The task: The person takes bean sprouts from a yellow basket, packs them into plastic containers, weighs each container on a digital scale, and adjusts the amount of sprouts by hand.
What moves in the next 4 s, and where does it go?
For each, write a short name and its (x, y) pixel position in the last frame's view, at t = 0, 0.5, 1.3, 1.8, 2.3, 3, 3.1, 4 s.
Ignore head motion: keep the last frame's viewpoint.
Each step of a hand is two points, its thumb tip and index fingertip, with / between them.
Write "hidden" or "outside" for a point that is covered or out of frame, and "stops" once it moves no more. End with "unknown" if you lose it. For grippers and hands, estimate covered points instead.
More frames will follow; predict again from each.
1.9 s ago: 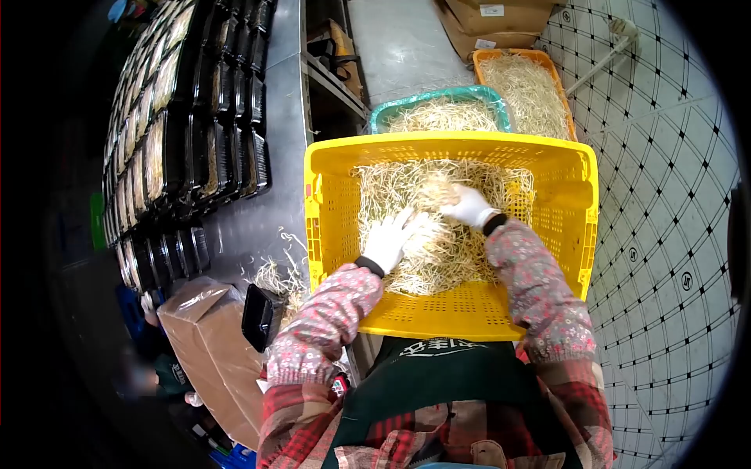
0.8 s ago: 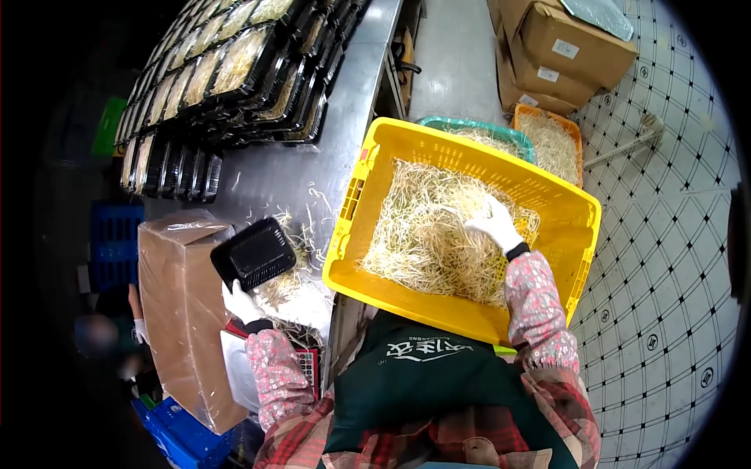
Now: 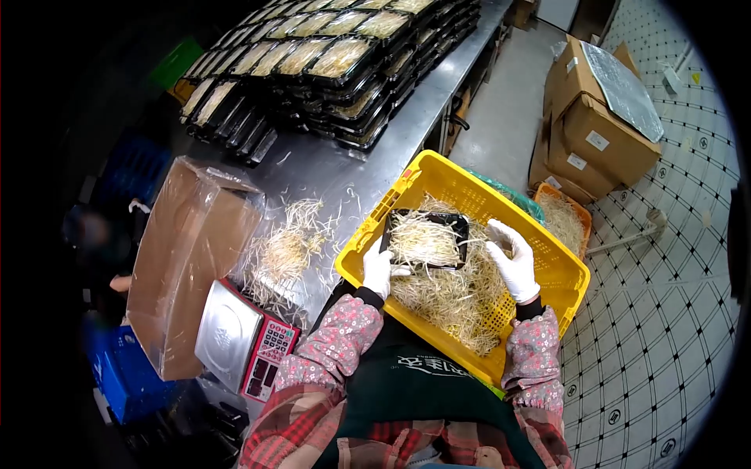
black plastic tray: (426, 239) (326, 257) (214, 314) (208, 318) (197, 323) (211, 317) stops
large handful of bean sprouts: (424, 239) (323, 258) (211, 314) (206, 320) (190, 334) (204, 321) stops
left hand: (391, 254)/(394, 234) (305, 284)/(300, 262) (214, 324)/(207, 314) (210, 333)/(206, 325) (175, 390)/(167, 387) (227, 414)/(225, 416) (221, 414)/(220, 418) (208, 420)/(201, 419)
right hand: (489, 246)/(493, 223) (341, 280)/(335, 276) (213, 320)/(209, 303) (218, 321)/(222, 319) (187, 326)/(180, 318) (226, 353)/(217, 351) (240, 355)/(232, 353) (287, 276)/(265, 231)

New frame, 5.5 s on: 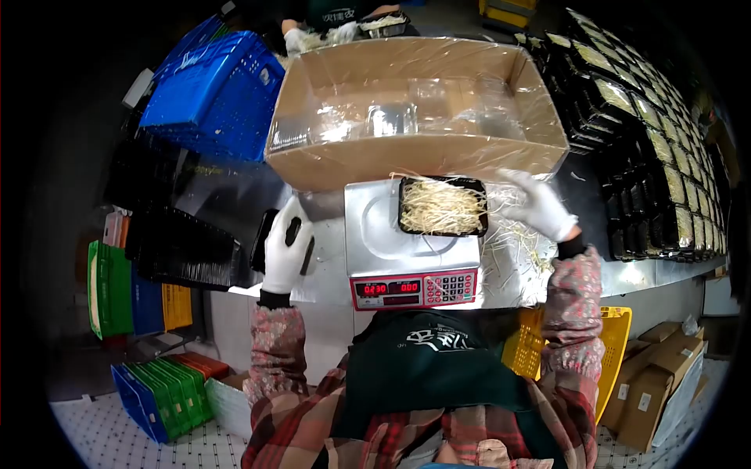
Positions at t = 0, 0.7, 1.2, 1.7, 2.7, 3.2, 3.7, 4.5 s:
left hand: (308, 231)/(296, 204) (434, 222)/(440, 190) (449, 215)/(454, 193) (405, 194)/(391, 166) (393, 219)/(375, 196) (484, 280)/(471, 242) (517, 269)/(514, 236) (518, 274)/(531, 228)
right hand: (505, 214)/(500, 170) (432, 216)/(450, 184) (440, 213)/(467, 188) (559, 213)/(563, 202) (478, 204)/(483, 183) (533, 252)/(530, 238) (525, 249)/(544, 223) (534, 284)/(545, 232)

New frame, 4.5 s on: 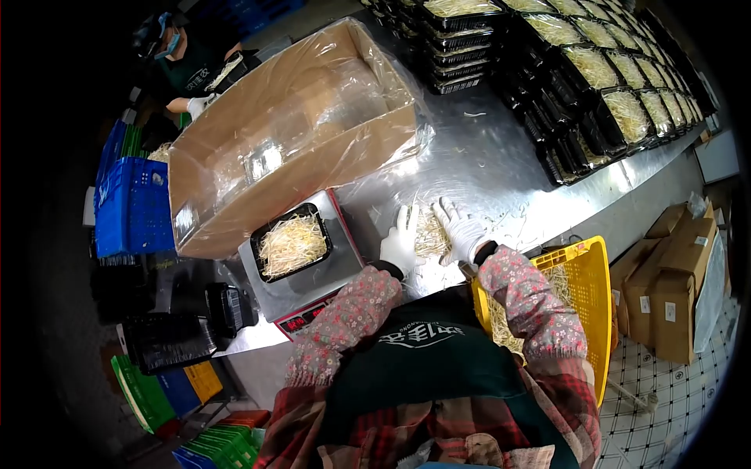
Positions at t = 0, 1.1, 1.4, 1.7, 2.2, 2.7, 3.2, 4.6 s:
small bunch of bean sprouts: (429, 233) (416, 227) (408, 218) (296, 225) (280, 255) (275, 259) hidden hidden
left hand: (423, 260)/(415, 208) (384, 286)/(381, 267) (298, 305)/(291, 288) (228, 294)/(225, 278) (273, 259)/(264, 242) (275, 271)/(240, 238) (297, 258)/(271, 225) (284, 245)/(277, 229)
right hand: (449, 262)/(438, 202) (426, 240)/(423, 222) (420, 224)/(417, 211) (315, 231)/(306, 213) (288, 264)/(271, 236) (313, 232)/(293, 199) (313, 213)/(317, 206) (427, 271)/(395, 224)

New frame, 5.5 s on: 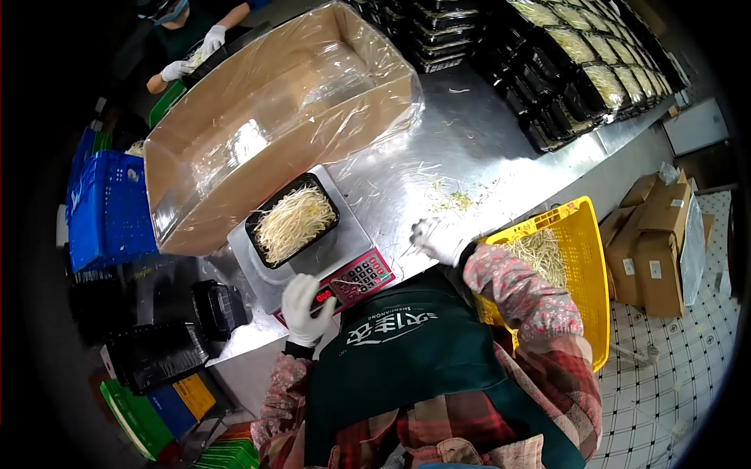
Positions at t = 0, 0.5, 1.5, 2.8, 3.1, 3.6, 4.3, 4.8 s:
small bunch of bean sprouts: hidden hidden hidden hidden (530, 286) (528, 221) (426, 187) (450, 150)
left hand: (329, 298)/(316, 281) (357, 282)/(357, 276) (276, 290)/(273, 278) (303, 209)/(299, 192) (304, 209)/(299, 193) (293, 213)/(285, 193) (419, 224)/(404, 169) (413, 209)/(412, 205)
right hand: (423, 253)/(421, 246) (467, 232)/(477, 198) (349, 188)/(348, 183) (554, 275)/(553, 278) (519, 287)/(533, 285) (533, 235)/(532, 228) (447, 206)/(437, 153) (460, 159)/(459, 153)

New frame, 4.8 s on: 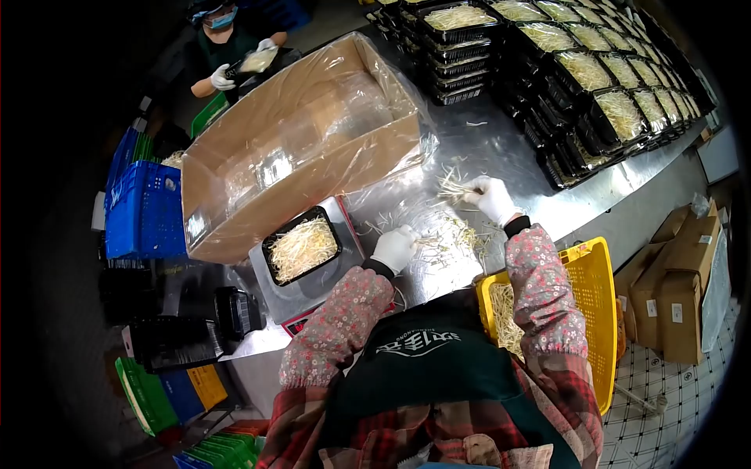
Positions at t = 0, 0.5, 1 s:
small bunch of bean sprouts: (453, 189) (430, 228) (424, 198)
left hand: (416, 244)/(416, 240) (422, 253)/(415, 199) (411, 234)/(409, 231)
right hand: (462, 198)/(463, 192) (446, 244)/(440, 201) (442, 200)/(441, 195)

